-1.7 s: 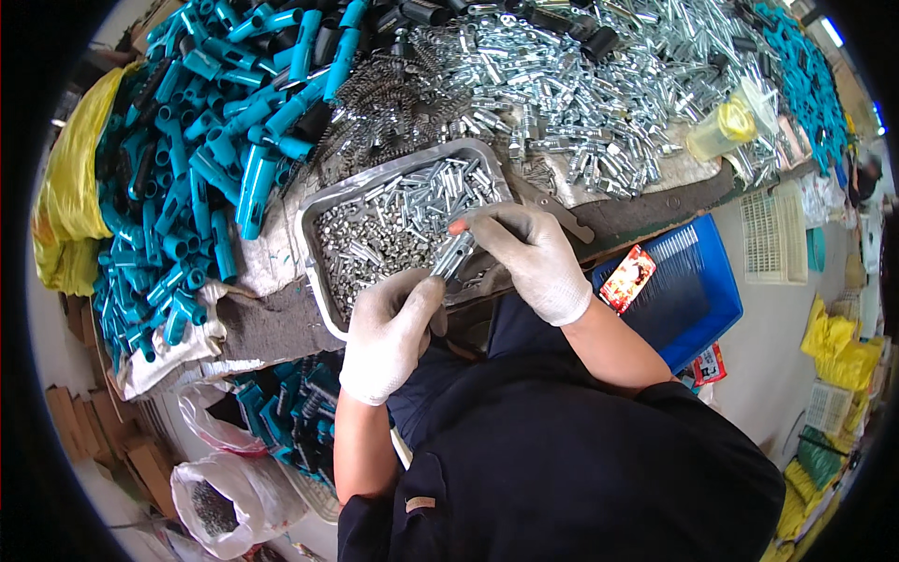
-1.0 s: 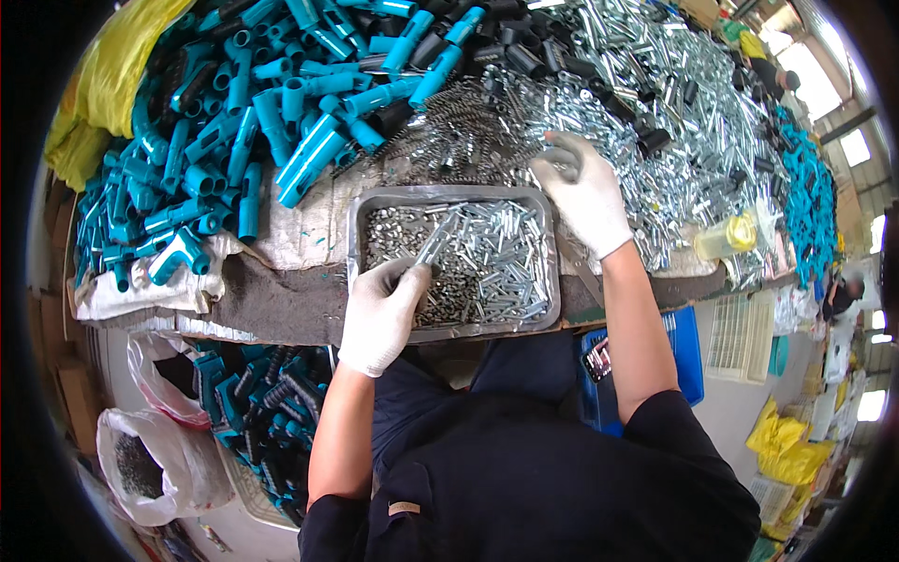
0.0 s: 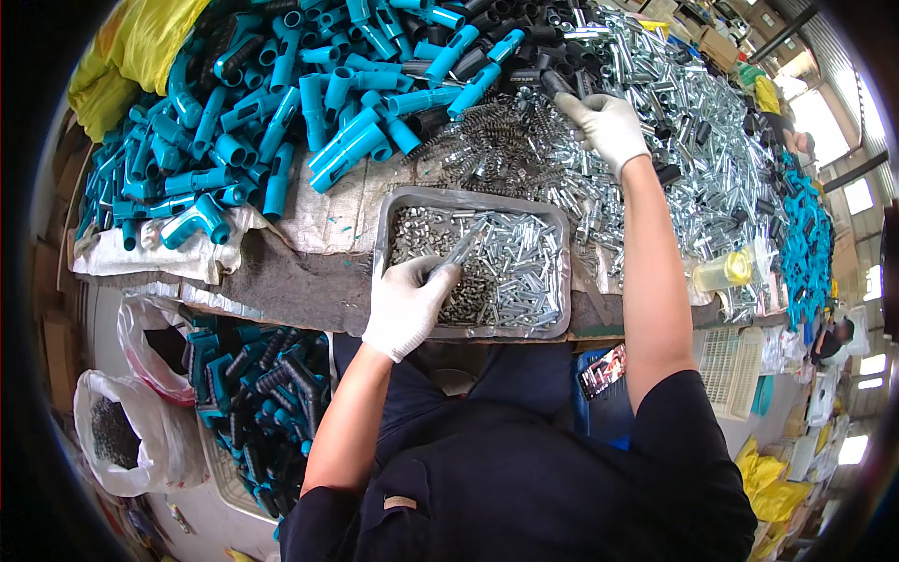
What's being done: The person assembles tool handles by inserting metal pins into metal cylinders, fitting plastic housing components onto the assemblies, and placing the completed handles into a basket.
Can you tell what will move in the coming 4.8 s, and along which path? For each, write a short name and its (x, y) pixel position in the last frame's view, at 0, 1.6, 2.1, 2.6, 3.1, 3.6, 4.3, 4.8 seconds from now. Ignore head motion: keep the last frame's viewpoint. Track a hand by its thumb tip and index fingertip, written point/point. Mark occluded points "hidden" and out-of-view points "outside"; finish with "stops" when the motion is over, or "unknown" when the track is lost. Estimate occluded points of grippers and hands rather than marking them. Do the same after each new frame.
metal cylinder assembly: (462, 249) (459, 247) (452, 247) (460, 241) (457, 243) (472, 260) (476, 270) (465, 263)
left hand: (452, 269)/(451, 279) (448, 269)/(446, 291) (444, 271)/(441, 295) (446, 269)/(444, 292) (445, 268)/(446, 286) (459, 279)/(456, 299) (469, 284)/(459, 299) (459, 275)/(458, 294)
right hand: (558, 92)/(565, 114) (617, 131)/(632, 131) (568, 136)/(571, 115) (536, 119)/(542, 111) (535, 107)/(543, 106) (596, 203)/(583, 198) (528, 172)/(517, 172) (490, 108)/(503, 96)

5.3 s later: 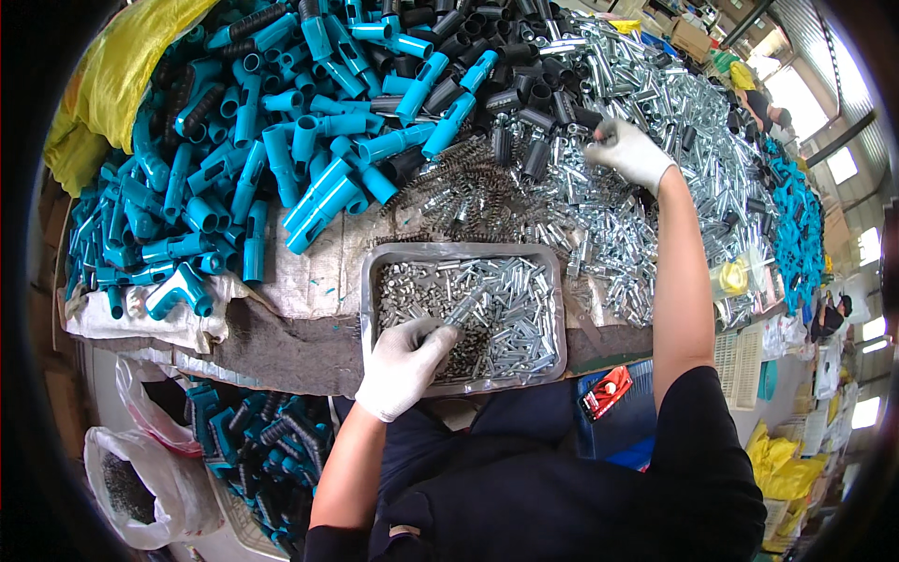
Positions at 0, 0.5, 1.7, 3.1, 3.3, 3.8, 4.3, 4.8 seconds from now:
metal cylinder assembly: (459, 312) (456, 311) (443, 443) hidden hidden hidden (540, 391) (539, 424)
teal slotted plastic tube: (449, 125) (441, 137) (502, 400) (469, 345) (466, 343) (494, 330) (568, 313) (523, 345)
left hand: (447, 331)/(448, 354) (448, 324)/(446, 349) (449, 398)/(461, 413) (468, 368)/(456, 348) (456, 368)/(451, 353) (489, 362)/(469, 330) (457, 322)/(453, 310) (474, 335)/(474, 333)
right hand: (585, 151)/(598, 135) (441, 111)/(473, 90) (542, 385)/(528, 381) (491, 352)/(498, 340) (483, 351)/(495, 350) (503, 339)/(475, 316) (568, 311)/(537, 313) (535, 342)/(504, 350)

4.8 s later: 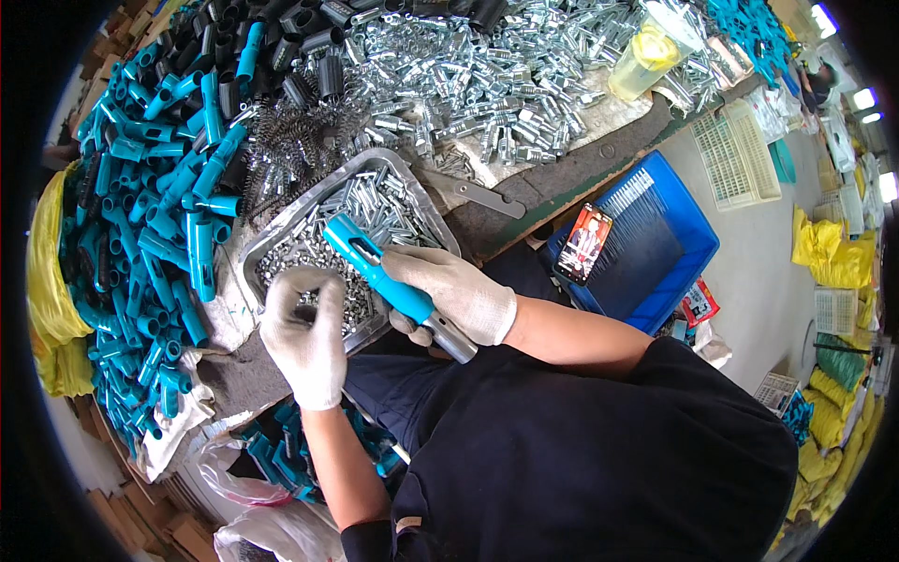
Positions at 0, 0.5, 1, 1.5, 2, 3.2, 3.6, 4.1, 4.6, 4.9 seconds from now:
metal cylinder assembly: (449, 339) (449, 344) (445, 342) (447, 344) (452, 339) (460, 365) (466, 369) (474, 351) (483, 330) (483, 304)
teal slotted plastic tube: (377, 267) (360, 286) (362, 273) (369, 281) (375, 274) (376, 276) (380, 287) (371, 237) (397, 254) (420, 264)
left hand: (332, 284)/(328, 283) (350, 295)/(334, 268) (329, 290)/(325, 281) (294, 282)/(289, 276) (305, 279)/(295, 271) (355, 294)/(345, 263) (349, 285)/(345, 252) (425, 311)/(421, 308) (393, 282)/(377, 248) (435, 302)/(419, 256)
right hand: (384, 258)/(369, 281) (374, 283)/(342, 263) (365, 278)/(356, 284) (375, 264)/(364, 293) (381, 256)/(359, 283) (396, 247)/(367, 313) (399, 262)/(365, 311) (391, 248)/(364, 256) (414, 244)/(383, 254) (438, 287)/(415, 297)

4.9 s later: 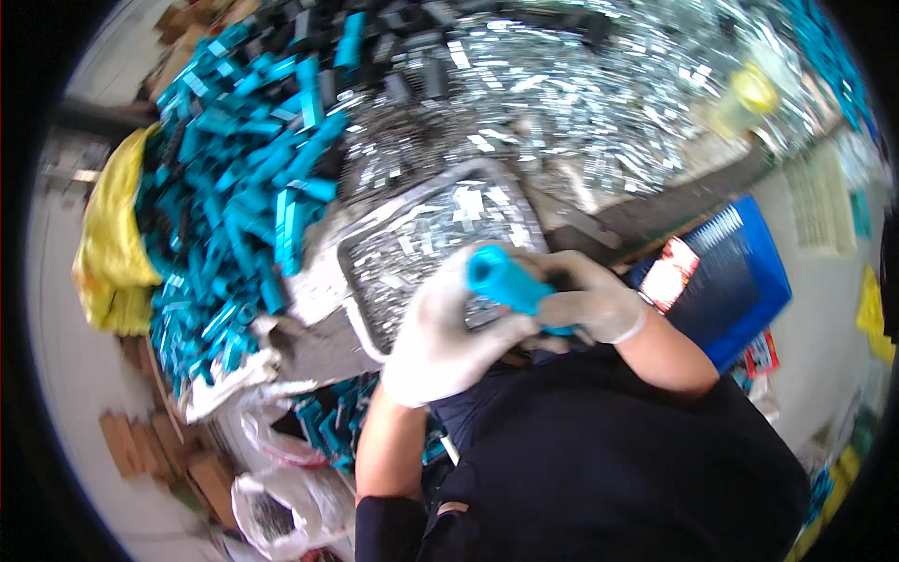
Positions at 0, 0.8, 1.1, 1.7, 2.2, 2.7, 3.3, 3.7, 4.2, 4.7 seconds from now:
metal cylinder assembly: (568, 333) (577, 277) (585, 277) hidden hidden hidden hidden hidden hidden hidden
teal slotted plastic tube: (517, 288) (544, 195) (549, 197) (504, 298) (509, 285) (513, 272) (495, 278) (501, 291) (510, 280) hidden
black ribbed grip sleeve: (435, 79) (442, 88) (445, 92) (432, 281) (483, 286) (496, 234) (483, 263) (485, 263) (490, 272) (478, 305)
teal and black pistol-grip handle: hidden hidden hidden (160, 243) (160, 243) (160, 243) (160, 243) (174, 218) (259, 275) (362, 298)
left hand: (524, 326)/(517, 280) (435, 80)/(423, 54) (430, 98)/(425, 93) (398, 298)/(410, 284) (451, 296)/(441, 255) (354, 194)/(349, 179) (401, 191)/(396, 196) (186, 223)/(169, 215) (275, 251)/(306, 214) (401, 293)/(351, 232)
right hand: (532, 315)/(506, 316) (563, 188)/(526, 219) (568, 189)/(531, 220) (512, 317)/(508, 322) (477, 310)/(472, 259) (495, 258)/(497, 252) (482, 284)/(479, 264) (482, 285)/(478, 276) (479, 303)/(480, 268) (470, 327)/(465, 317)

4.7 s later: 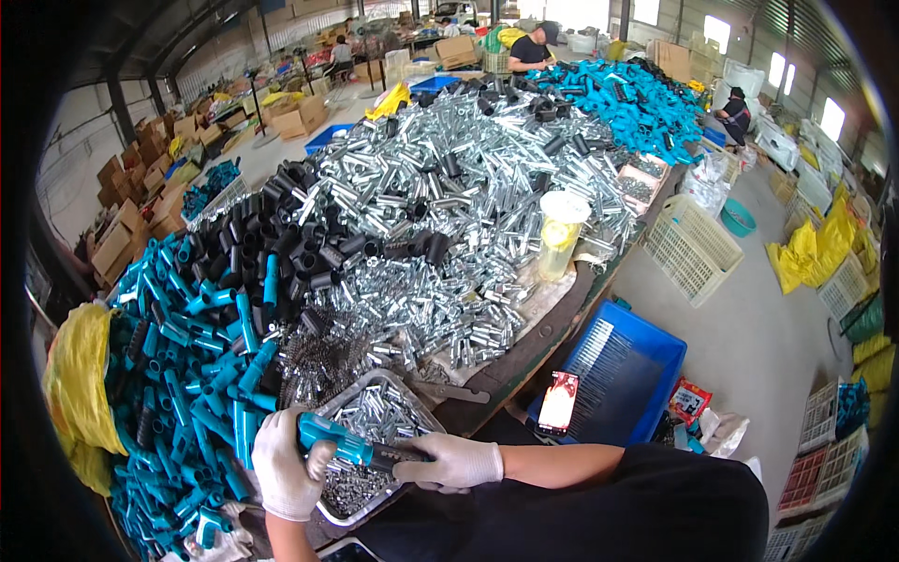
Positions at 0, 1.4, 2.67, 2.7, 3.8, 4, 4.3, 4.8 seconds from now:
metal cylinder assembly: hidden hidden hidden hidden hidden (484, 470) (485, 452) (488, 423)
teal slotted plastic tube: hidden hidden hidden hidden hidden (443, 445) (431, 477) (517, 377)
black ribbed grip sleeve: (398, 458) (387, 458) (401, 486) (401, 462) (407, 492) (418, 424) (402, 460) (537, 345)
teal and black pistol-grip handle: (320, 436) (299, 452) (290, 486) (296, 468) (313, 473) (341, 376) (338, 369) (561, 282)
left hand: (341, 443)/(303, 417) (321, 413)/(292, 429) (262, 408)/(298, 375) (271, 416)/(307, 381) (287, 399)/(318, 389) (279, 388)/(283, 372) (324, 385)/(328, 363) (424, 348)/(418, 336)
right hand: (395, 471)/(393, 471) (385, 476)/(388, 455) (403, 472)/(392, 487) (401, 459)/(390, 471) (411, 485)/(398, 493) (416, 433)/(395, 440) (421, 489)/(401, 491) (480, 409)/(477, 418)

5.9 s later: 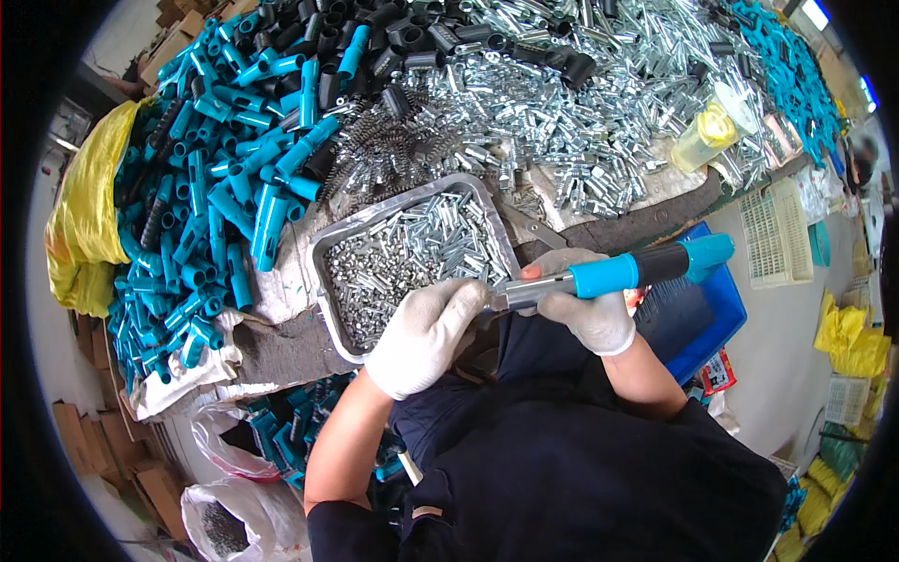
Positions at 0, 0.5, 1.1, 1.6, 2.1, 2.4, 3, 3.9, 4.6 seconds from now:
metal cylinder assembly: (538, 288) (525, 287) (530, 282) (516, 336) (475, 353) hidden hidden hidden hidden
teal slotted plastic tube: (610, 275) (595, 266) (598, 263) (574, 298) (495, 349) hidden hidden hidden hidden
black ribbed grip sleeve: (660, 263) (645, 252) (646, 252) (636, 254) (526, 340) hidden hidden hidden hidden
teal and black pistol-grip handle: (707, 254) (686, 242) (690, 242) (717, 194) (570, 329) (495, 332) (456, 349) hidden (409, 403)
metal nozzle tip: (494, 296) (462, 306) (475, 301) hidden hidden hidden hidden hidden hidden
left hand: (482, 295)/(479, 306) (471, 324)/(461, 274) (489, 335)/(469, 249) (518, 357)/(514, 338) (469, 360)/(477, 345) (445, 328)/(443, 317) (435, 333)/(418, 315) (513, 345)/(504, 326) (422, 402)/(408, 403)
right hand: (538, 298)/(526, 269) (529, 290)/(513, 265) (534, 285)/(517, 266) (503, 328)/(514, 328) (568, 350)/(544, 329) (504, 343)/(516, 325) (458, 352)/(456, 328) (462, 357)/(453, 332) (480, 300)/(475, 304)

